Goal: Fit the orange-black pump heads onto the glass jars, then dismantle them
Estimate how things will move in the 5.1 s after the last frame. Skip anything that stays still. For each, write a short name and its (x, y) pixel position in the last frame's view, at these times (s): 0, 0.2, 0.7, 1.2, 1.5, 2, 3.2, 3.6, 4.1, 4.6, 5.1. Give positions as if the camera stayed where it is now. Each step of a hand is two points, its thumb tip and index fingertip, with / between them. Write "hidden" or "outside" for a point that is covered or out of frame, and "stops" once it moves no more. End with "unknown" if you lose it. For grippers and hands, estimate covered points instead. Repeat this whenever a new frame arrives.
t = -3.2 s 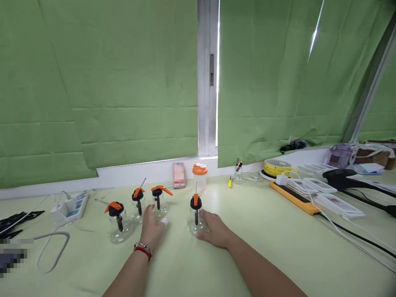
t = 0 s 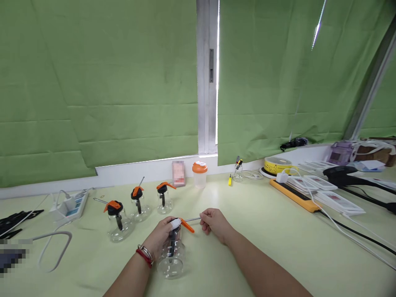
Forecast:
clear glass jar: (171, 256) (169, 256) (166, 255) (162, 244) (164, 245) (186, 225) (187, 221) (185, 222) (185, 225) (212, 200) (241, 197)
black pump head with metal spout: (175, 224) (173, 224) (171, 223) (163, 215) (162, 214) (165, 225) (164, 222) (164, 223) (165, 224) (159, 221) (162, 223)
orange pump lever: (187, 225) (185, 225) (183, 224) (172, 210) (172, 209) (171, 204) (168, 204) (168, 204) (169, 206) (161, 205) (164, 206)
black tapered pump tube: (171, 247) (170, 247) (167, 247) (162, 236) (164, 237) (188, 225) (187, 220) (187, 221) (186, 225) (179, 215) (182, 218)
left hand: (184, 219)/(181, 224) (182, 218)/(179, 224) (179, 217)/(176, 224) (165, 208)/(166, 215) (163, 208)/(164, 215) (168, 210)/(168, 216) (161, 206)/(166, 218) (162, 205)/(166, 217) (162, 206)/(166, 217) (156, 205)/(159, 219) (160, 206)/(162, 218)
right hand: (199, 216)/(202, 217) (197, 218)/(201, 218) (197, 217)/(199, 217) (187, 224)/(189, 226) (185, 221)/(189, 219) (195, 208)/(191, 219) (199, 213)/(192, 204) (196, 217)/(193, 202) (193, 220)/(191, 208) (219, 211)/(216, 193) (235, 205)/(248, 197)

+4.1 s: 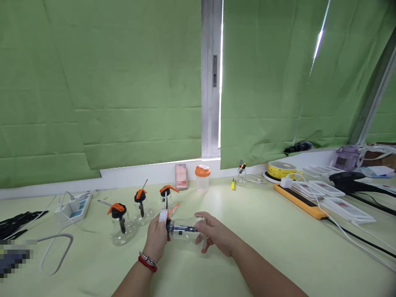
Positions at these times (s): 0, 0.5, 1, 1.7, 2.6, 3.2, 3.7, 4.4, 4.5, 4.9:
clear glass jar: (189, 229) (216, 204) (245, 202) stops
black pump head with metal spout: (169, 228) (163, 224) (165, 226) (174, 226) (182, 229) stops
orange pump lever: (173, 209) (165, 208) (168, 209) (179, 214) (182, 251) stops
black tapered pump tube: (189, 229) (183, 219) (186, 222) (191, 225) (191, 229) stops
left hand: (166, 209)/(169, 221) (159, 208)/(162, 222) (163, 209)/(166, 221) (171, 211)/(174, 219) (186, 220)/(183, 232) stops
right hand: (197, 224)/(194, 212) (223, 216)/(220, 197) (239, 210)/(252, 202) (196, 225)/(188, 221) (193, 232)/(192, 227) stops

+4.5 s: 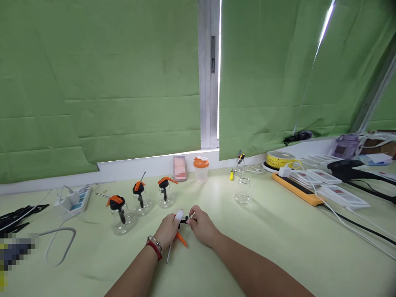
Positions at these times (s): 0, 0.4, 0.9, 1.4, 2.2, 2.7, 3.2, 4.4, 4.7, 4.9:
black pump head with metal spout: (180, 219) (180, 220) (179, 220) (179, 220) (179, 221) (179, 221) (176, 221) (170, 223) (172, 226) (173, 226)
orange pump lever: (182, 239) (181, 239) (182, 239) (182, 238) (181, 237) (181, 238) (178, 237) (165, 245) stops
black tapered pump tube: (189, 220) (189, 220) (191, 219) (191, 219) (191, 219) (191, 220) (191, 219) (204, 212) (206, 212) (209, 210)
left hand: (184, 211)/(179, 224) (183, 211)/(179, 224) (183, 210)/(179, 224) (183, 210)/(180, 224) (183, 210)/(180, 224) (184, 210)/(180, 224) (181, 208)/(177, 223) (174, 215)/(173, 223) (177, 217)/(174, 226) (177, 217)/(174, 225)
right hand: (190, 221)/(190, 218) (190, 221)/(190, 218) (190, 221)/(190, 219) (190, 221)/(190, 219) (191, 221)/(189, 219) (191, 221)/(190, 219) (190, 220)/(187, 218) (205, 210)/(206, 211) (207, 211)/(209, 211) (209, 209)/(211, 208)

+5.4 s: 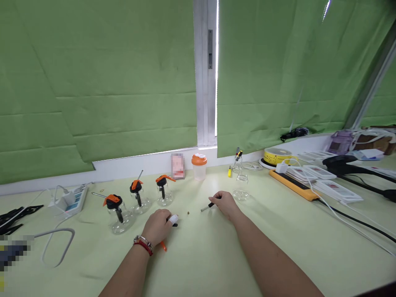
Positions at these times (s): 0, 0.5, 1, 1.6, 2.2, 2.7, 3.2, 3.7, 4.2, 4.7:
black pump head with metal spout: (171, 224) (172, 224) (172, 225) (165, 225) (158, 221) (160, 221) (169, 222) (180, 212) (181, 227) (184, 246)
orange pump lever: (163, 246) (164, 246) (164, 247) (160, 243) (160, 238) (161, 239) (172, 236) (178, 230) (171, 251) (165, 267)
black tapered pump tube: (213, 203) (206, 214) (204, 211) (205, 210) stops
left hand: (176, 215)/(172, 223) (176, 214)/(172, 224) (175, 216)/(172, 225) (167, 213)/(170, 217) (159, 210)/(160, 217) (161, 210)/(160, 218) (168, 204)/(173, 212) (183, 216)/(183, 209) (187, 239)/(188, 233) (184, 268)/(181, 258)
right hand: (209, 197)/(214, 201) (207, 217)/(209, 212) (205, 215)/(204, 211) (200, 214)/(199, 209) (173, 218)/(171, 223) (183, 219)/(182, 224) (177, 218)/(177, 226) (186, 216)/(183, 218) (188, 227)/(183, 219) (181, 225)/(186, 227)

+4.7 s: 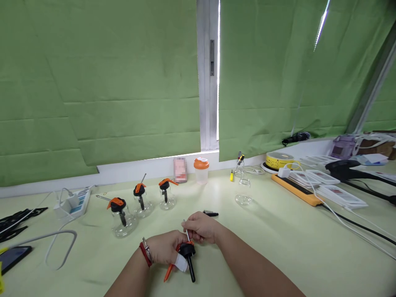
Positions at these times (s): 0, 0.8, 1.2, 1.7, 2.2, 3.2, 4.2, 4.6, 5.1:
black pump head with metal spout: (187, 250) (163, 222) (172, 222) (200, 191) (198, 193) (155, 219) (160, 223) stops
orange pump lever: (169, 271) (153, 246) (166, 243) (167, 230) (173, 216) (171, 226) stops
clear glass jar: (167, 199) (167, 199) (167, 199) (167, 199) (167, 199) (167, 199) (169, 195) (187, 246) (170, 254)
orange-black pump head: (165, 184) (165, 184) (165, 184) (165, 184) (165, 184) (165, 184) (166, 183) (181, 213) (171, 217)
left hand: (188, 273)/(184, 262) (164, 232)/(172, 224) (173, 233)/(180, 215) (169, 218)/(170, 214) (169, 215)/(168, 223) (156, 215)/(156, 220) (169, 186)/(168, 175) (187, 214)/(186, 201) (175, 212)/(177, 213)
right hand: (185, 229)/(189, 231) (179, 233)/(179, 239) (179, 215)/(179, 235) (204, 195)/(204, 204) (202, 196)/(201, 206) (181, 216)/(181, 232) (208, 187)/(204, 198) (204, 189)/(207, 203) (194, 205)/(195, 208)

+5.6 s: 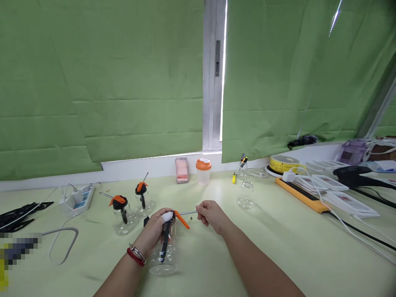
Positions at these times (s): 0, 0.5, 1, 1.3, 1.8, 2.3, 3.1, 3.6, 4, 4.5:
clear glass jar: (164, 253) (163, 250) (161, 252) (161, 247) (171, 232) (182, 217) (179, 218) (179, 218) (177, 217) (213, 208)
orange-black pump head: (169, 218) (168, 217) (167, 218) (164, 214) (158, 211) (161, 218) (159, 219) (158, 218) (157, 219) (157, 216)
left hand: (174, 213)/(175, 214) (173, 213)/(174, 214) (172, 212)/(172, 216) (168, 210)/(168, 214) (163, 206)/(162, 201) (161, 203)/(161, 215) (161, 203)/(160, 215) (162, 204)/(158, 217) (163, 205)/(158, 216) (158, 203)/(159, 212)
right hand: (195, 206)/(198, 210) (195, 206)/(197, 211) (194, 207)/(195, 210) (194, 216)/(194, 216) (188, 212)/(192, 219) (187, 217)/(187, 204) (187, 229)/(183, 205) (186, 232)/(179, 206) (181, 229)/(172, 231) (224, 217)/(220, 203)

